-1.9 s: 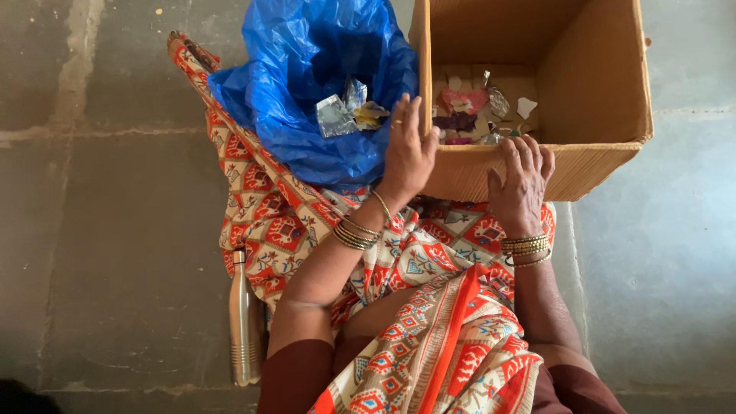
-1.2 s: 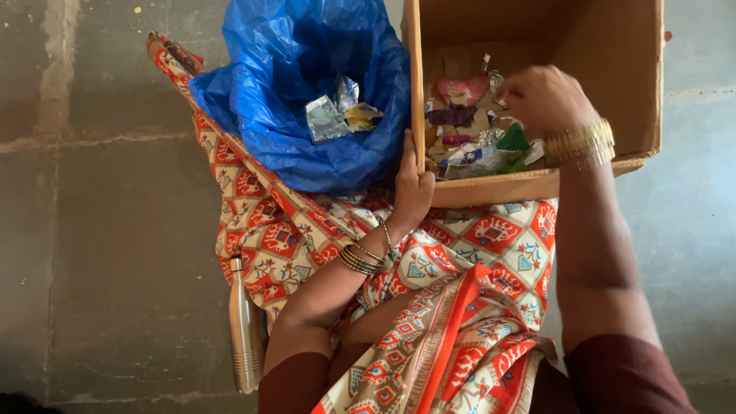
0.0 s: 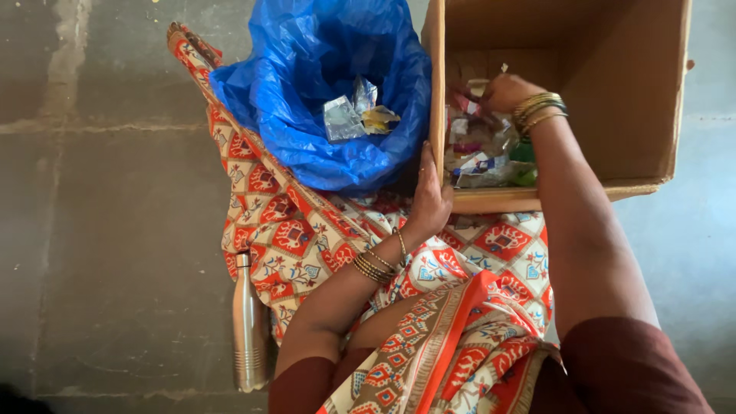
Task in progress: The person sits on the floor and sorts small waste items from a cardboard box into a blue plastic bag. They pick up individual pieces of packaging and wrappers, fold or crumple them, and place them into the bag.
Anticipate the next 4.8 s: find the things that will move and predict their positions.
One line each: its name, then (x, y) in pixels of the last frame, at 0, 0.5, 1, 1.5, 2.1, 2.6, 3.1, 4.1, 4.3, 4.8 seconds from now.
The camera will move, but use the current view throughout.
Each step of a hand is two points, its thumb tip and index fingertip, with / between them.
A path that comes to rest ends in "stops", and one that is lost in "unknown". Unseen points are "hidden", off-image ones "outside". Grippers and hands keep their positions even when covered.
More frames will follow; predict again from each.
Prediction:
purple cloth strip: (471, 107) (531, 98) (559, 90) (526, 84) (507, 84) (522, 87) (511, 102) (504, 105) (501, 111) (514, 118)
left hand: (444, 185)/(425, 144) (453, 153)/(433, 118) (494, 137)/(490, 91) (483, 96)/(477, 106) (481, 79)/(487, 79) (483, 91)/(489, 89) (502, 108)/(479, 91) (507, 105)/(506, 84) (500, 106)/(503, 87) (485, 77)/(493, 83)
right hand: (484, 112)/(488, 104) (556, 103)/(558, 86) (585, 104)/(581, 84) (574, 99)/(568, 81) (518, 114)/(532, 87) (523, 106)/(527, 89) (520, 117)/(522, 96) (516, 113)/(515, 93) (510, 118)/(510, 101) (525, 112)/(530, 99)

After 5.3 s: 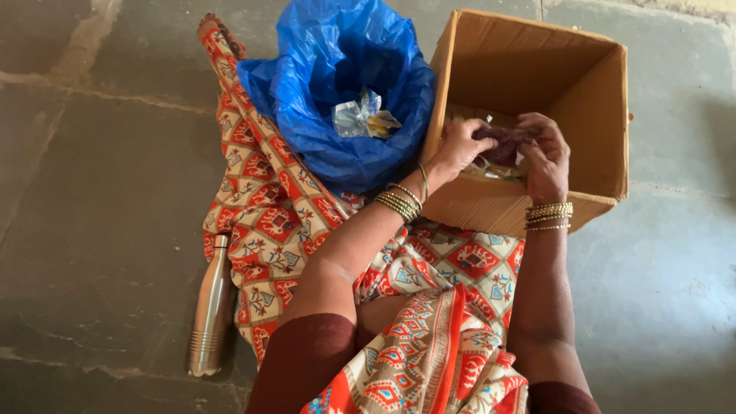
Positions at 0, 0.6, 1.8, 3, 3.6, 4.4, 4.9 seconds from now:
purple cloth strip: (503, 144) (363, 63) (373, 104) stops
green wrapper: hidden hidden (501, 197) hidden hidden (476, 166) (485, 153)
bunch of paper and wrapper scraps: hidden hidden hidden hidden (483, 174) (509, 141) (520, 136)
left hand: (496, 139)/(496, 131) (365, 65)/(347, 51) (433, 193)/(432, 147) (432, 207)/(431, 161) (436, 195)/(431, 150) (457, 161)/(458, 135) (479, 159)/(473, 142)
right hand: (526, 151)/(523, 132) (517, 151)/(513, 140) (510, 165)/(508, 156) unknown

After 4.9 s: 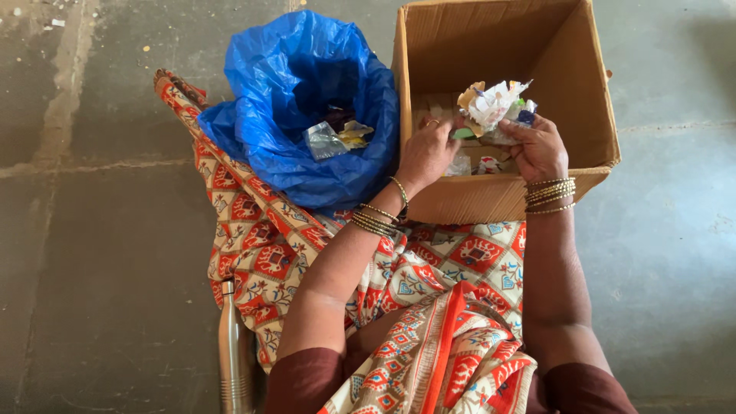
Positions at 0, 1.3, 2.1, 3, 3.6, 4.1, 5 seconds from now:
green wrapper: (462, 133) (445, 113) (440, 110) (335, 131) stops
bunch of paper and wrapper scraps: (495, 108) (490, 110) (485, 114) (490, 111) (490, 108) (487, 106) (474, 105)
small beige wrapper scrap: hidden hidden hidden hidden (352, 117) (387, 109) (343, 121)
left hand: (458, 141)/(449, 124) (418, 124)/(426, 112) (417, 137)/(422, 133) (398, 141)/(385, 120) (391, 133)/(392, 124) (382, 114)/(376, 118) (458, 127)/(448, 117)
right hand: (507, 118)/(502, 109) (494, 126)/(501, 123) (490, 127)/(499, 122) (492, 123)/(502, 122) (492, 123)/(501, 118) (488, 124)/(499, 118) (481, 121)/(482, 116)

